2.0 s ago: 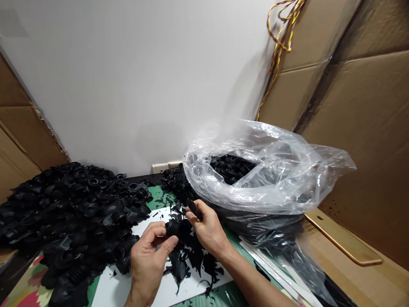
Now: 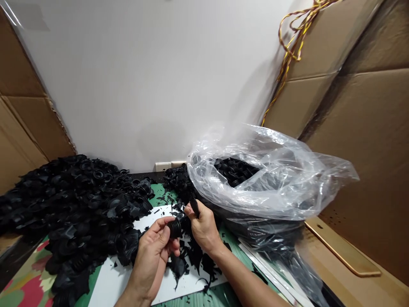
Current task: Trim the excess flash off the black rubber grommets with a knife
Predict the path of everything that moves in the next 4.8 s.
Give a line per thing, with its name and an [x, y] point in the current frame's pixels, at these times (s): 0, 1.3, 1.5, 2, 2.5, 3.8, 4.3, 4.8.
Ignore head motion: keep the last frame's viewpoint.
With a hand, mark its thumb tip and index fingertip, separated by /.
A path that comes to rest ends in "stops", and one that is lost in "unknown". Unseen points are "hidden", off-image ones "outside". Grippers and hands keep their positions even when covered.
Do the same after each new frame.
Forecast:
black ribbed rubber grommet: [178, 227] [154, 224] [157, 224] [159, 224] [171, 234] [176, 231] [179, 229] [180, 235]
black-handled trimming knife: [195, 209] [194, 215] [197, 213] [200, 212] [189, 218] [193, 214] [196, 213] [194, 217]
left hand: [172, 224]/[173, 219] [149, 217]/[157, 213] [152, 214]/[163, 213] [155, 214]/[165, 215] [165, 220]/[176, 235] [171, 228]/[167, 231] [171, 234]/[177, 228] [175, 234]/[177, 242]
right hand: [187, 207]/[190, 216] [189, 216]/[183, 214] [193, 210]/[190, 215] [192, 210]/[189, 214] [178, 223]/[175, 223] [177, 218]/[179, 218] [180, 218]/[182, 218] [178, 224]/[179, 221]

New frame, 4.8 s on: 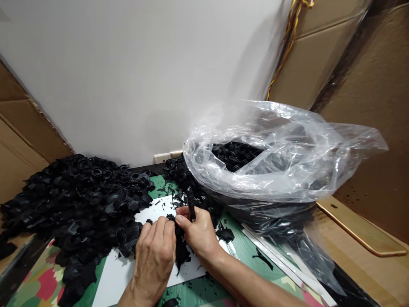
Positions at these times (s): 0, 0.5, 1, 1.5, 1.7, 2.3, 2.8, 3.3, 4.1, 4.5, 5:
left hand: [171, 226]/[175, 233] [166, 225]/[171, 235] [169, 225]/[174, 228] [169, 226]/[174, 236] [168, 228]/[173, 238] [166, 220]/[161, 222] [166, 220]/[163, 223] [167, 225]/[173, 220] [167, 228]/[172, 239] [154, 217]/[157, 232] [166, 219]/[162, 223]

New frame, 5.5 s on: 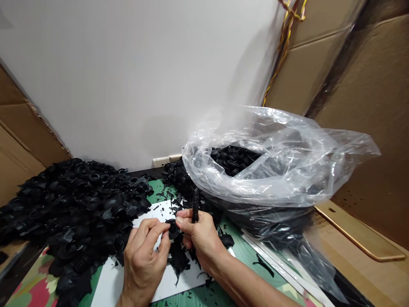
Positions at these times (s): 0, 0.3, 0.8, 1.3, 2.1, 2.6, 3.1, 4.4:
black ribbed rubber grommet: [173, 229] [173, 229] [174, 235] [176, 224] [174, 226] [172, 232] [179, 221] [171, 232]
black-handled trimming knife: [196, 208] [194, 209] [190, 214] [198, 204] [195, 206] [192, 213] [199, 201] [187, 213]
left hand: [163, 231]/[169, 229] [167, 231]/[173, 229] [169, 234]/[174, 245] [151, 225]/[154, 245] [169, 229]/[173, 229] [166, 232]/[172, 242] [158, 224]/[154, 248] [173, 238]/[171, 223]
right hand: [175, 218]/[180, 216] [175, 219]/[180, 216] [172, 227]/[175, 220] [178, 215]/[183, 212] [176, 217]/[180, 213] [171, 225]/[174, 219] [181, 212]/[185, 210] [168, 225]/[178, 230]

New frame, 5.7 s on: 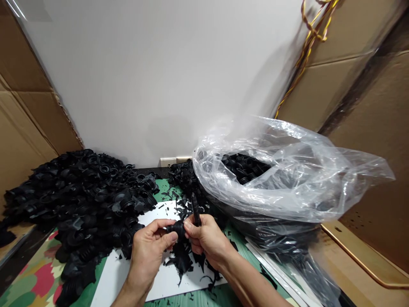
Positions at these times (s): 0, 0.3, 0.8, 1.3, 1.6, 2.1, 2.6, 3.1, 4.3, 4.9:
black ribbed rubber grommet: [177, 229] [173, 229] [175, 233] [173, 237] [173, 237] [179, 240] [177, 236] [175, 236] [177, 237] [172, 239]
black-handled trimming knife: [196, 212] [210, 205] [212, 209] [202, 219] [201, 219] [214, 211] [209, 209] [206, 210] [214, 203] [181, 244]
left hand: [178, 233]/[175, 225] [177, 232]/[174, 225] [177, 235]/[176, 231] [178, 236]/[180, 237] [180, 234]/[180, 239] [179, 239]/[180, 243] [179, 236]/[179, 237] [179, 237]/[176, 237] [179, 237]/[176, 240] [175, 236]/[177, 240]
right hand: [180, 223]/[189, 229] [195, 203]/[193, 210] [198, 207]/[193, 218] [181, 227]/[182, 228] [180, 228]/[180, 229] [196, 210]/[194, 216] [188, 217]/[189, 219] [186, 218]/[188, 221] [199, 202]/[198, 210] [189, 240]/[177, 241]

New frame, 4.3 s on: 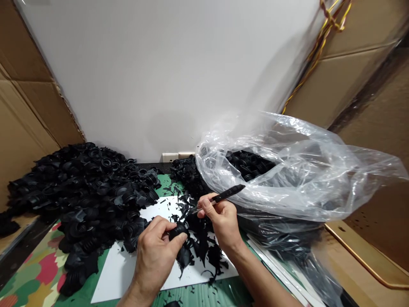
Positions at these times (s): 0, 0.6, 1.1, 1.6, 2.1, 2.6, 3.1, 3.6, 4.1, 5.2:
black ribbed rubber grommet: [178, 231] [174, 232] [175, 235] [177, 225] [175, 222] [179, 221] [179, 221] [171, 224] stops
black-handled trimming knife: [217, 199] [182, 238] [170, 260] [215, 202] [200, 213] [200, 208] [202, 206] [213, 197] [209, 208] [213, 212]
left hand: [181, 231]/[177, 234] [177, 230]/[179, 234] [176, 230]/[179, 236] [182, 227]/[174, 226] [176, 216]/[170, 216] [184, 228]/[180, 213] [183, 225]/[178, 212] [180, 223]/[173, 218] [180, 224]/[174, 219] [181, 223]/[176, 220]
right hand: [201, 197]/[200, 205] [190, 235]/[179, 235] [186, 231]/[179, 239] [200, 200]/[204, 212] [183, 227]/[184, 224] [182, 221]/[189, 224] [184, 218]/[195, 223] [205, 194]/[196, 203] [194, 213]/[191, 210] [193, 214]/[190, 217]

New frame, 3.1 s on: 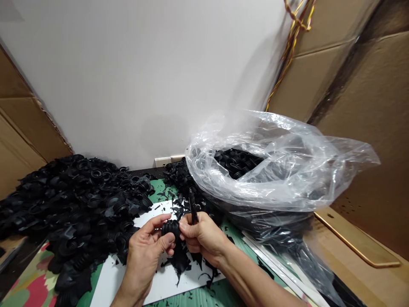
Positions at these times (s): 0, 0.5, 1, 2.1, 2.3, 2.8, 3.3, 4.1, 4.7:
black ribbed rubber grommet: [171, 229] [165, 232] [165, 234] [165, 233] [165, 234] [166, 238] [169, 232] [166, 239] [172, 240]
black-handled trimming knife: [194, 211] [203, 201] [198, 213] [203, 216] [202, 214] [222, 200] [213, 202] [197, 218] [215, 202]
left hand: [176, 232]/[171, 220] [172, 231]/[166, 226] [173, 231]/[168, 227] [173, 231]/[170, 228] [173, 231]/[169, 229] [175, 232]/[172, 234] [174, 233]/[171, 226] [174, 237]/[174, 231] [178, 240]/[178, 235]
right hand: [175, 225]/[188, 229] [194, 199]/[188, 208] [183, 220]/[182, 217] [183, 221]/[181, 224] [185, 220]/[183, 223] [205, 198]/[204, 201] [202, 202]/[197, 208] [180, 225]/[177, 226] [198, 202]/[196, 204]

